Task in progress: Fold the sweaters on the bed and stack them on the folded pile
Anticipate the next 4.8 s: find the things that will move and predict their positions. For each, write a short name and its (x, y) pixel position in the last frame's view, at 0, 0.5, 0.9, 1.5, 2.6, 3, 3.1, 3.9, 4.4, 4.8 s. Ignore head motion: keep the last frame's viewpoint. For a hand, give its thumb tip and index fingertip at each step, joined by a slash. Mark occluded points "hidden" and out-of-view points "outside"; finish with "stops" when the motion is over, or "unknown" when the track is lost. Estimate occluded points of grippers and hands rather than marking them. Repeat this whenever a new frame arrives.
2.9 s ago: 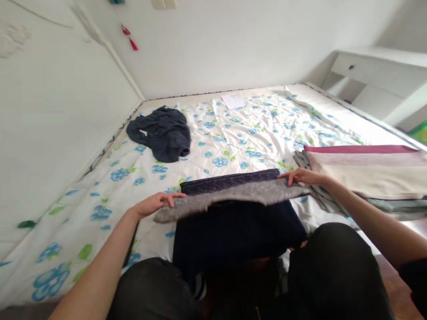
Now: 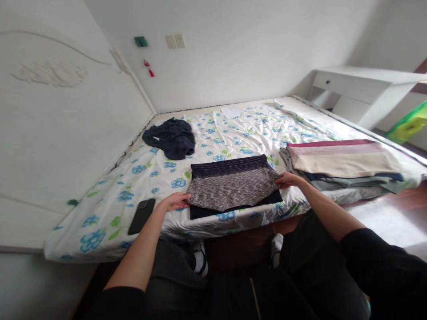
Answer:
left hand: (196, 196)/(190, 196) (191, 195)/(187, 192) (222, 208)/(221, 207) (223, 211)/(221, 212) (199, 166)/(193, 163) unknown
right hand: (273, 184)/(276, 182) (274, 180)/(276, 175) (260, 202)/(252, 202) (252, 205)/(252, 204) (245, 200)/(250, 200) (245, 199)/(249, 200) (244, 198)/(249, 199) (241, 196)/(247, 199) (224, 175)/(222, 175) (205, 173)/(203, 169)

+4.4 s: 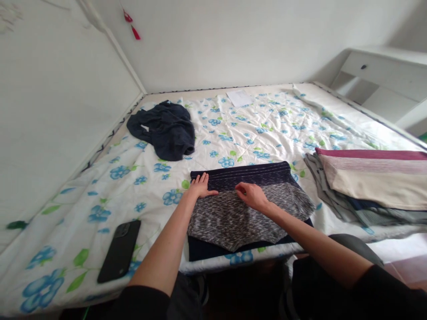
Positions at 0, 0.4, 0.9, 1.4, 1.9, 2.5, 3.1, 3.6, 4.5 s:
right hand: (238, 191)/(234, 190) (210, 185)/(207, 177) (254, 179)/(252, 170) (284, 166)/(285, 164) (284, 164)/(286, 166) (282, 165)/(287, 165) (222, 181)/(219, 173) (227, 183)/(224, 173) (275, 168)/(280, 156)

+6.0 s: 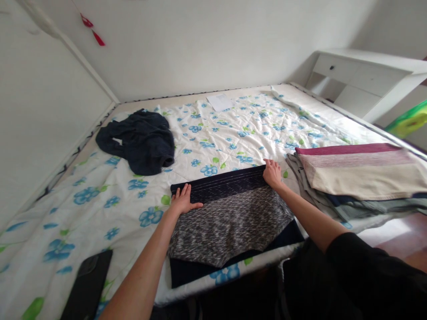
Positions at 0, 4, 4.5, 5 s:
left hand: (205, 204)/(192, 184) (168, 237)/(164, 229) (213, 275)/(211, 260) (218, 270)/(219, 266)

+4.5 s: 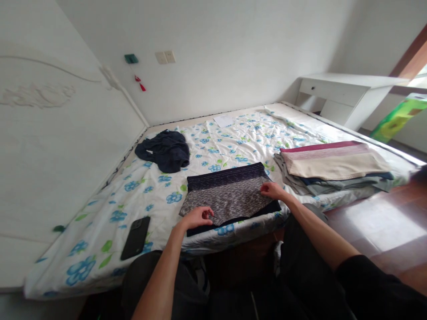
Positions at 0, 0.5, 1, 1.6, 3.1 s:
left hand: (213, 222)/(213, 217) (218, 223)/(219, 223) (219, 228)/(218, 228) (219, 227)/(221, 224) (211, 194)/(201, 180)
right hand: (262, 193)/(262, 192) (250, 215)/(247, 214) (245, 212)/(251, 217) (238, 217)/(235, 215) (204, 189)/(204, 178)

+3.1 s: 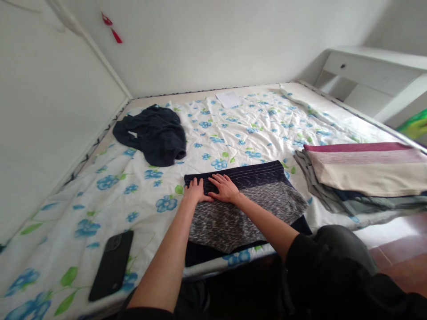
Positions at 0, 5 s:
left hand: (215, 199)/(202, 177) (213, 229)/(207, 227)

